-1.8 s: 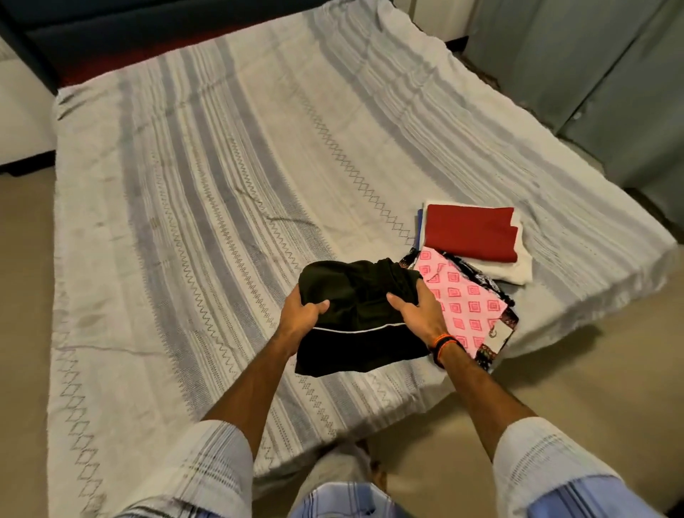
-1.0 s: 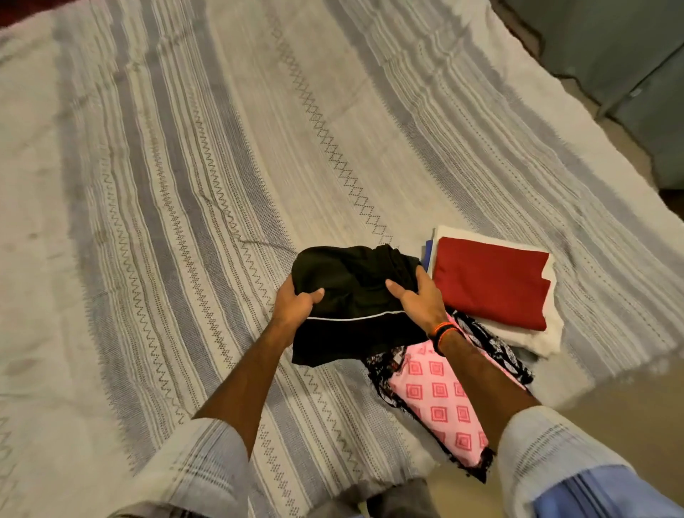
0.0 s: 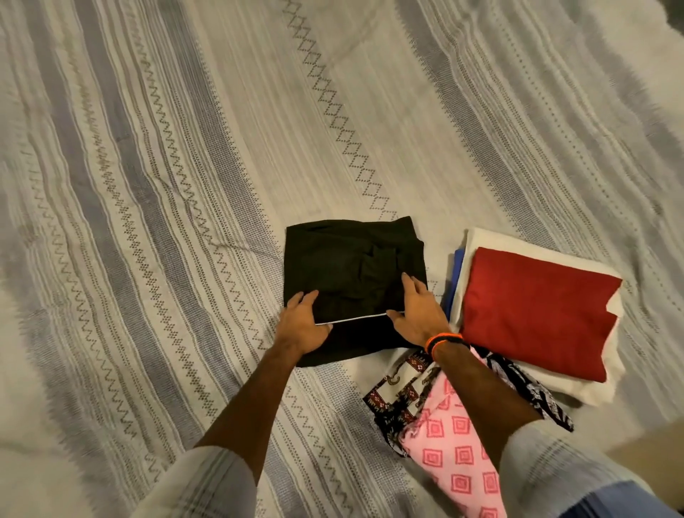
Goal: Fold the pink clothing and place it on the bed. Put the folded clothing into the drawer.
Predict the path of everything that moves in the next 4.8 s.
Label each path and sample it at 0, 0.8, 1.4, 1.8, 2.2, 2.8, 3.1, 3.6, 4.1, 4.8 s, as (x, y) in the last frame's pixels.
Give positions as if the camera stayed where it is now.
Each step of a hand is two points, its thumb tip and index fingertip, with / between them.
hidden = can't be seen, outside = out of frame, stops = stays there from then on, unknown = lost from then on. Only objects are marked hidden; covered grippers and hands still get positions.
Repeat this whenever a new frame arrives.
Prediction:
left hand: (330, 324)/(314, 289) (457, 474)/(434, 400) outside outside outside outside outside outside outside outside
right hand: (390, 311)/(406, 273) (519, 495)/(544, 449) outside outside outside outside outside outside outside outside

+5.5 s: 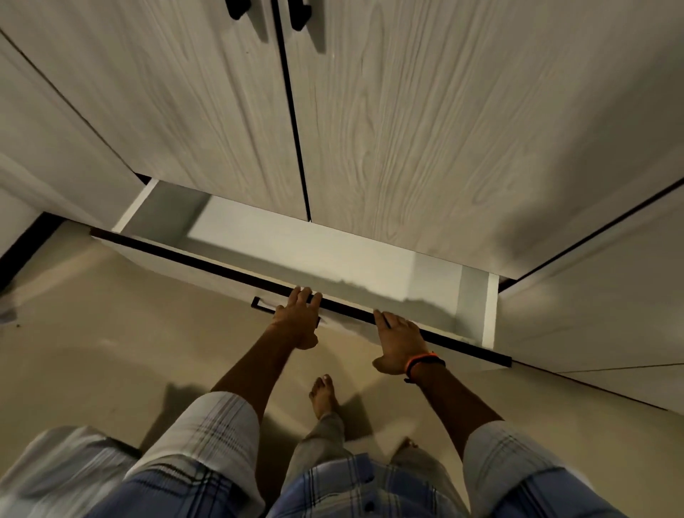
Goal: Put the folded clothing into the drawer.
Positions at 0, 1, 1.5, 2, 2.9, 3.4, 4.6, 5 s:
wide white drawer with black handle: (305, 267) (314, 328) (339, 348) (338, 363) (327, 367) stops
left hand: (313, 339)/(315, 291) (404, 485)/(398, 419) outside/(393, 475) outside outside outside outside outside
right hand: (375, 360)/(377, 307) (460, 496)/(427, 429) outside/(437, 514) outside outside outside outside outside

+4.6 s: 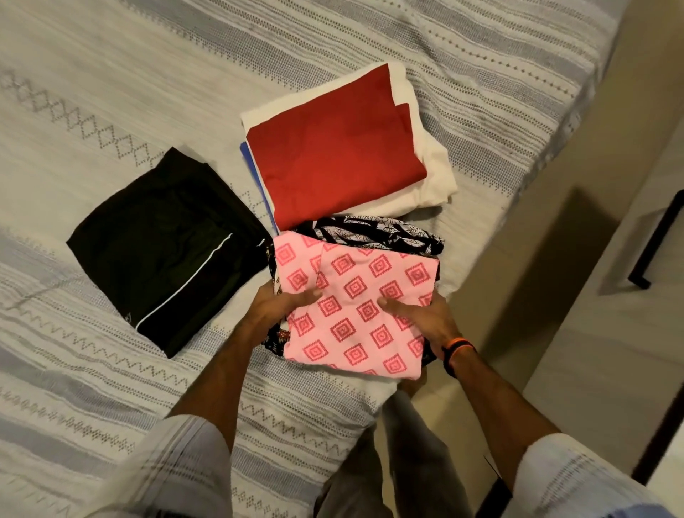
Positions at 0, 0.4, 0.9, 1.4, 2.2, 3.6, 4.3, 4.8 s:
clothes stack with pink patterned top: (355, 303) (363, 311) (498, 360) outside outside outside outside outside
left hand: (321, 300)/(311, 291) (329, 307)/(318, 294) (453, 352)/(420, 313) outside outside outside outside outside
right hand: (379, 304)/(391, 291) (393, 312)/(401, 295) (568, 398)/(555, 354) outside outside outside outside outside

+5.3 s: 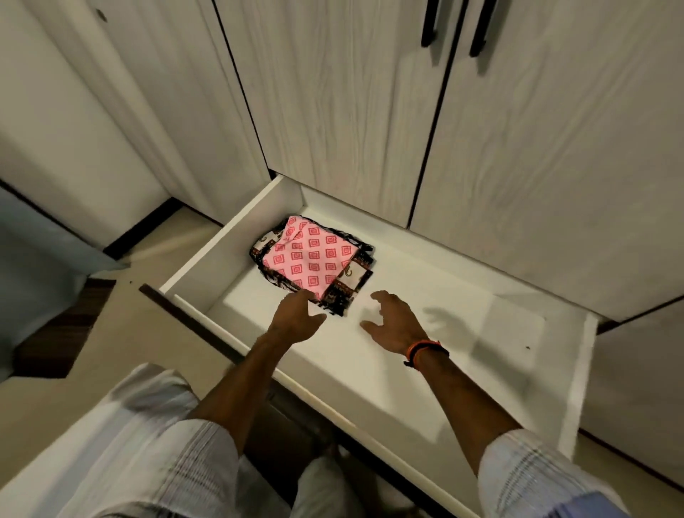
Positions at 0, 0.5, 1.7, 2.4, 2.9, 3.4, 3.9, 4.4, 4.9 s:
left hand: (323, 316)/(311, 296) (365, 359)/(346, 339) outside outside outside outside outside outside outside
right hand: (362, 323)/(373, 296) (410, 367)/(411, 338) outside outside outside outside outside outside (274, 497)/(283, 441)

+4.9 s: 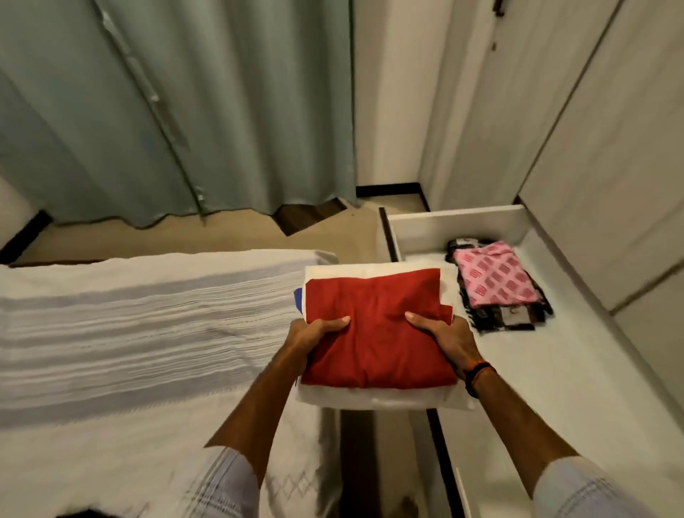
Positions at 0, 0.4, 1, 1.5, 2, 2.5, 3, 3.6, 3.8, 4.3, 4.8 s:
red, white and blue clothes stack: (377, 332) (481, 329) (540, 349) (572, 412) (587, 464) (617, 473) stops
left hand: (353, 322)/(332, 322) (466, 301)/(439, 297) (539, 314)/(516, 307) (573, 378)/(546, 364) (589, 432)/(563, 417) (607, 437)/(585, 407) (611, 458)/(615, 446) (587, 453)/(602, 437) (600, 461)/(601, 437) (558, 476)/(542, 436) (441, 459)/(417, 427)
right hand: (407, 317)/(418, 317) (523, 324)/(527, 336) (583, 356)/(585, 383) (615, 436)/(622, 458) (633, 498)/outside (660, 517)/outside (643, 507)/outside (624, 502)/outside (638, 504)/(681, 517) (618, 516)/(639, 493) (503, 476)/(505, 448)

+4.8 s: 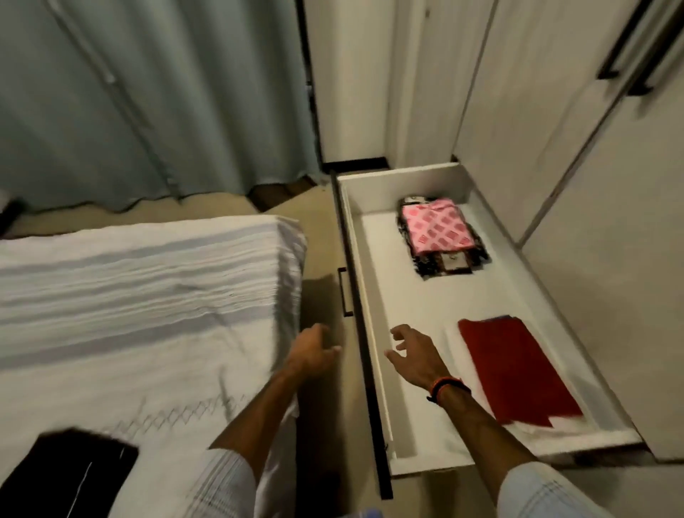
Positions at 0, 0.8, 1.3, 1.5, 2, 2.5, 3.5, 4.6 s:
folded black garment with white stripe: (66, 481) (66, 481) (66, 481) (66, 481) (66, 481) outside outside (333, 341)
left hand: (340, 349)/(326, 332) outside outside outside outside outside outside (288, 338)/(266, 321)
right hand: (387, 355)/(393, 337) (172, 468)/(168, 440) outside/(48, 493) outside/(43, 489) (41, 501)/(67, 455) (43, 500)/(75, 468) (3, 483)/(26, 446) (356, 312)/(370, 289)

